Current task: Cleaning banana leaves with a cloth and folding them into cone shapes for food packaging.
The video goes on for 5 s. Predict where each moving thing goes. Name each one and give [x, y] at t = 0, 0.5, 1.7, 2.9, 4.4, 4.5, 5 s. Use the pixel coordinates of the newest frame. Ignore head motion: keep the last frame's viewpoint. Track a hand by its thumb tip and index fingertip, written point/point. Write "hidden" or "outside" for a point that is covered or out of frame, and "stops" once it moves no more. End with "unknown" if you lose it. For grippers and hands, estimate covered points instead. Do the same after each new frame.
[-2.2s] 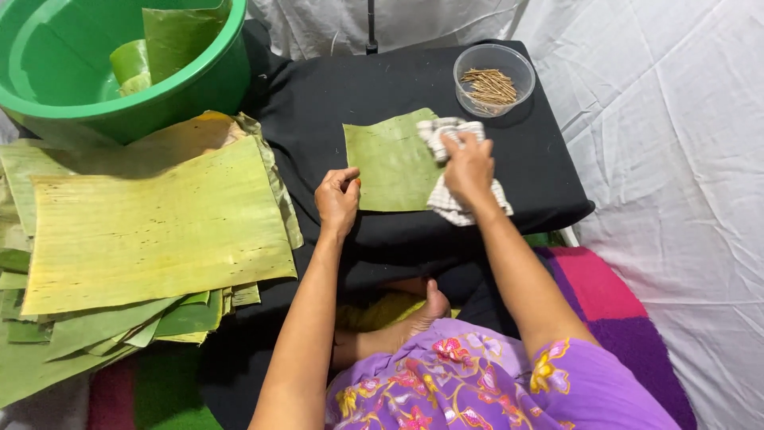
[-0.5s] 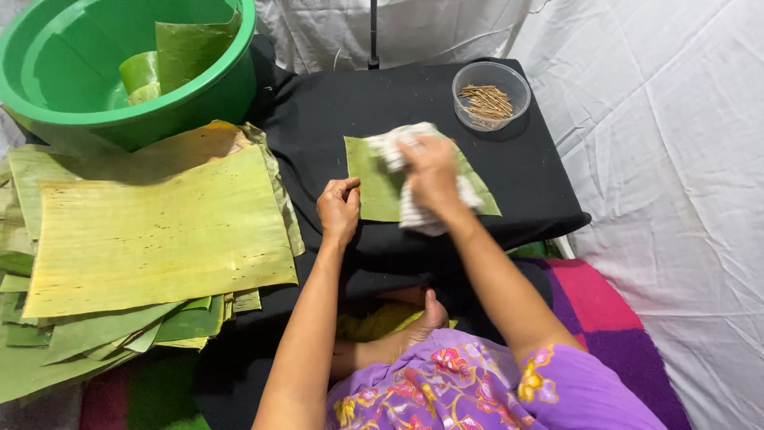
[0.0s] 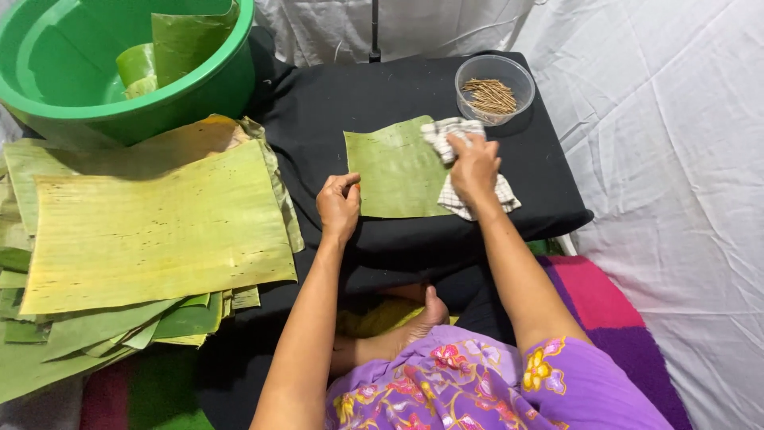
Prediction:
small green banana leaf piece: [406, 170] [431, 163] [402, 175] [403, 175] [411, 180] [407, 188] [413, 184]
white checkered cloth: [468, 167] [410, 192] [432, 169] [443, 149] [529, 174] [522, 172] [374, 202]
left hand: [356, 189]/[361, 177] [355, 189]/[359, 179] [358, 187]/[359, 175] [359, 190]/[358, 175] [354, 187]/[361, 179] [347, 201]/[354, 192] [344, 203]/[340, 188]
right hand: [460, 158]/[447, 141] [405, 188]/[384, 165] [420, 164]/[402, 147] [426, 130]/[414, 125] [546, 146]/[532, 115] [540, 147]/[525, 117] [362, 203]/[340, 180]

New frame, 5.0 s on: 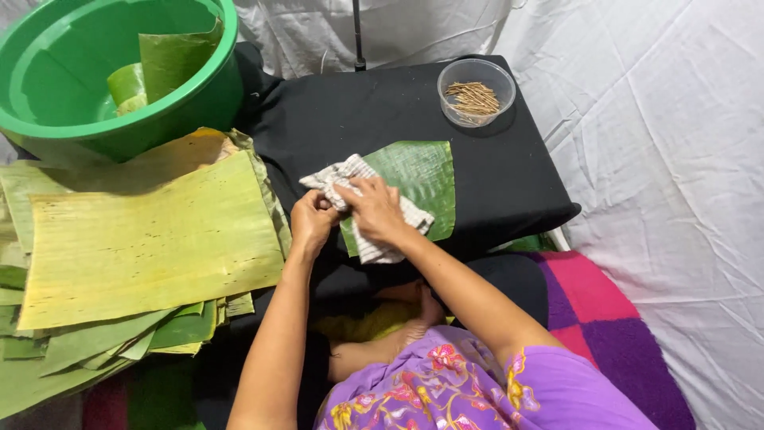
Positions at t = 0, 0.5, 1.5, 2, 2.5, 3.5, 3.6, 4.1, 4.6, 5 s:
small green banana leaf piece: [406, 189] [389, 200] [406, 189] [389, 202] [407, 181] [383, 202] [387, 200] [407, 189] [395, 200] [410, 184]
white checkered cloth: [368, 208] [442, 166] [373, 215] [435, 197] [373, 201] [403, 196] [424, 190] [369, 205] [465, 172] [387, 210]
right hand: [357, 209]/[333, 188] [435, 158]/[418, 138] [364, 215]/[338, 195] [428, 191]/[408, 174] [365, 198]/[340, 183] [393, 192]/[372, 178] [415, 185]/[396, 170] [357, 195]/[333, 184] [458, 157]/[442, 144] [378, 207]/[355, 191]

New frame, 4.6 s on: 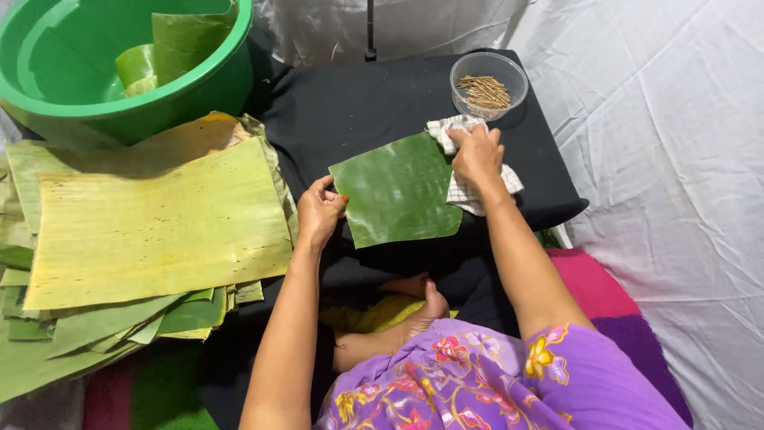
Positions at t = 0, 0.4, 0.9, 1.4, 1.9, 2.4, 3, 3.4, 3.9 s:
small green banana leaf piece: [400, 191] [416, 175] [396, 193] [396, 190] [415, 171] [418, 167] [393, 194] [398, 190] [399, 187]
white checkered cloth: [472, 165] [392, 201] [447, 165] [475, 169] [403, 207] [391, 181] [436, 167] [488, 191] [519, 210]
right hand: [465, 149]/[449, 135] [383, 198]/[360, 181] [433, 153]/[415, 130] [460, 149]/[450, 147] [397, 199]/[377, 189] [375, 185]/[359, 166] [430, 164]/[409, 151] [476, 187]/[458, 182] [490, 195]/[476, 202]

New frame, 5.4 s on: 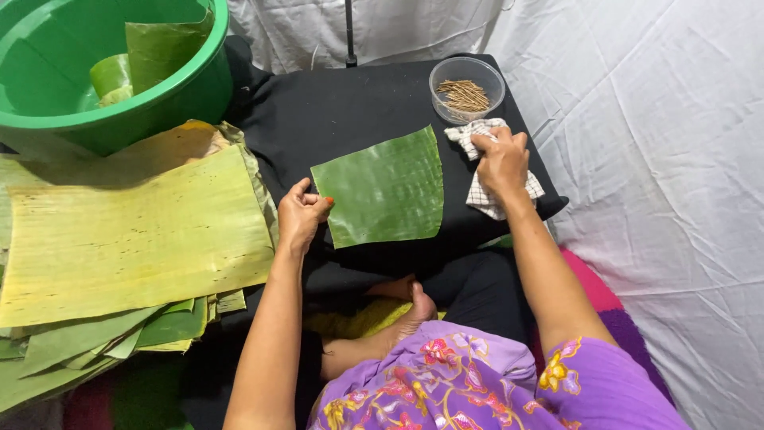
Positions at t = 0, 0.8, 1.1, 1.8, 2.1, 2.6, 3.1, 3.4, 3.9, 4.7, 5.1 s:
small green banana leaf piece: [382, 191] [368, 189] [374, 160] [382, 167] [385, 177] [394, 199] [385, 193] [380, 196] [384, 197] [380, 185] [370, 176]
left hand: [329, 202]/[305, 183] [324, 192]/[317, 173] [330, 208]/[330, 186] [331, 204]/[339, 186] [328, 192]/[302, 160] [343, 194]/[331, 161] [328, 177]/[330, 154] [323, 181]/[331, 162] [330, 180]/[336, 169] [335, 181]/[337, 170] [337, 181]/[341, 165]
right hand: [488, 155]/[471, 144] [421, 151]/[430, 141] [432, 134]/[432, 136] [435, 157]/[437, 137] [441, 155]/[439, 140] [444, 154]/[444, 141] [446, 148]/[448, 137] [453, 149]/[452, 139] [459, 145]/[460, 139] [459, 135]/[462, 122] [404, 146]/[411, 133]

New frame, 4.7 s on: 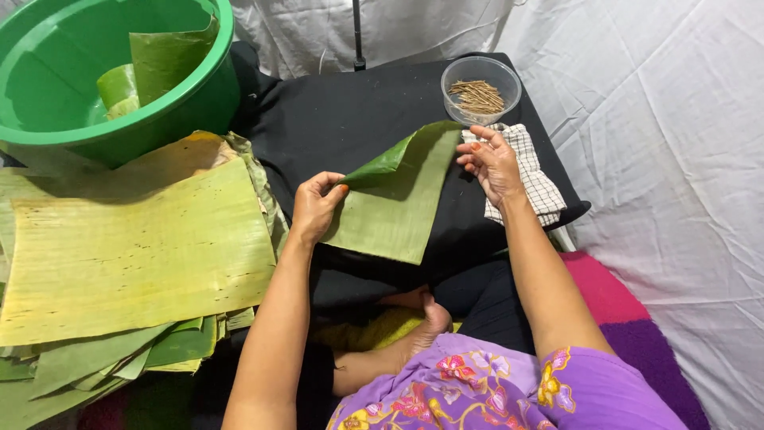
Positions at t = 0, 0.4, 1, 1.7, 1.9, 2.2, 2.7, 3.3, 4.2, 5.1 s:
small green banana leaf piece: [392, 195] [381, 185] [386, 190] [387, 189] [387, 189] [389, 184] [399, 175] [408, 162] [424, 158] [427, 213]
left hand: [346, 190]/[348, 180] [348, 191]/[352, 175] [337, 191]/[347, 177] [343, 187]/[345, 176] [342, 184]/[342, 177] [345, 185]/[342, 170] [345, 181]/[343, 164] [345, 180]/[344, 161] [344, 184]/[342, 169] [372, 227]/[380, 195]
right hand: [473, 143]/[475, 129] [415, 154]/[422, 141] [390, 182]/[392, 172] [400, 173]/[396, 175] [400, 185]/[398, 194] [405, 169]/[405, 164] [412, 178]/[427, 151] [415, 177]/[431, 143] [411, 177]/[413, 155] [412, 181]/[395, 185]

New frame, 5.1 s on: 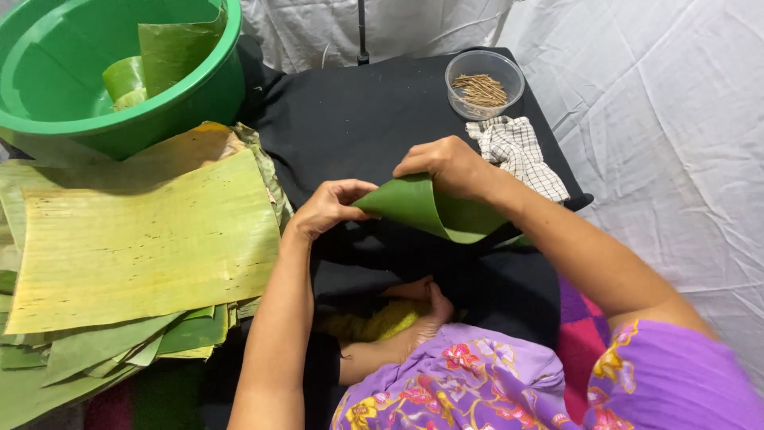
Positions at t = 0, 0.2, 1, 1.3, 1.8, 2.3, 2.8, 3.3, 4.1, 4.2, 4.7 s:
small green banana leaf piece: [427, 208] [420, 201] [381, 139] [378, 121] [366, 115] [374, 109] [387, 99] [434, 87] [440, 82] [434, 81] [420, 55]
left hand: [373, 223]/[380, 190] [381, 233]/[388, 199] [388, 222]/[383, 204] [387, 204]/[378, 186] [384, 199]/[374, 198] [361, 169]/[375, 166] [374, 170]/[378, 155] [403, 153]/[393, 139] [413, 153]/[404, 111] [423, 155]/[422, 129] [395, 130]/[401, 115]
right hand: [413, 176]/[395, 179] [383, 163]/[376, 178] [388, 125]/[385, 100] [414, 79]/[408, 72] [414, 90]/[386, 82] [379, 136]/[383, 125] [412, 126]/[398, 114] [430, 113]/[425, 105] [424, 100]/[429, 89] [423, 106]/[426, 93] [421, 80]/[420, 72]

